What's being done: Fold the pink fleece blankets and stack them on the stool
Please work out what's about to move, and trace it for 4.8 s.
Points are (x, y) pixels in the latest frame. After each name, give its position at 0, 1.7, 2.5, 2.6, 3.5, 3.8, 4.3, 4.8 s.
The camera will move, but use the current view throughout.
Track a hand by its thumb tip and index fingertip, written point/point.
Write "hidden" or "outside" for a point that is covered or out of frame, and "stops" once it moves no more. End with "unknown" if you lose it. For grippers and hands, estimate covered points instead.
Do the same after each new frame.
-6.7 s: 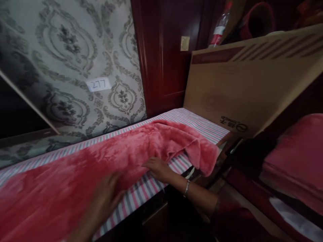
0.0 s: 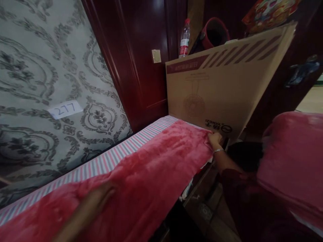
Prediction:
pink fleece blanket: (134, 185) (140, 168) (154, 166) (155, 168) (153, 165) (149, 163) (148, 157) (141, 160)
right hand: (209, 134)/(209, 134) (208, 134)/(209, 134) (180, 123)/(181, 123) (180, 121)/(180, 121) unknown

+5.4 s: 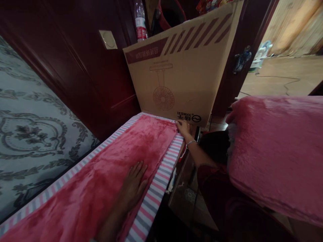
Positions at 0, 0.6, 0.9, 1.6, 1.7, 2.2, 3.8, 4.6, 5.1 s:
pink fleece blanket: (106, 182) (100, 189) (117, 181) (103, 187) (103, 186) (104, 184) (110, 177) (88, 202) (79, 236)
left hand: (144, 180)/(147, 166) (122, 160)/(120, 159) (114, 157)/(115, 160) (144, 174)/(146, 176) (142, 174)/(146, 176) (145, 178)/(149, 175) (140, 169)/(142, 155) (140, 179)/(141, 171) (126, 232)/(128, 225)
right hand: (176, 123)/(175, 123) (175, 125)/(174, 126) (175, 120)/(174, 120) (176, 124)/(175, 124) (176, 125)/(175, 124) (178, 125)/(176, 124) (141, 121)/(140, 117) (163, 129)/(165, 124) (175, 128)/(178, 127)

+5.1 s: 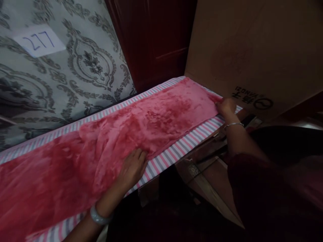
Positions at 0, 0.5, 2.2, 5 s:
pink fleece blanket: (116, 145) (117, 146) (129, 144) hidden
left hand: (145, 158)/(147, 156) (155, 160)/(154, 159) (140, 170)/(145, 158) unknown

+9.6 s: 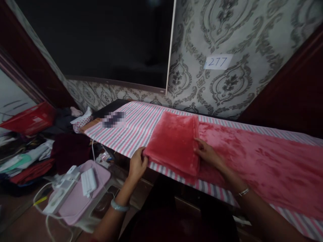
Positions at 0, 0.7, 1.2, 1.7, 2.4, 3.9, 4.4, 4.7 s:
pink fleece blanket: (230, 156) (211, 142) (186, 141) (178, 139) (207, 150) (220, 147) (212, 147) (216, 151)
left hand: (145, 156)/(146, 148) (145, 158)/(145, 149) (142, 155)/(146, 146) (124, 147)/(129, 139) (168, 153)/(166, 145) (170, 120)/(173, 115) (164, 116)/(161, 112) (165, 115)/(162, 111)
right hand: (194, 148)/(192, 140) (165, 113)/(166, 114) (162, 114)/(164, 116) (153, 111)/(154, 113) (179, 112)/(182, 117) (174, 115)/(179, 107) (172, 122)/(179, 116) (173, 121)/(179, 116)

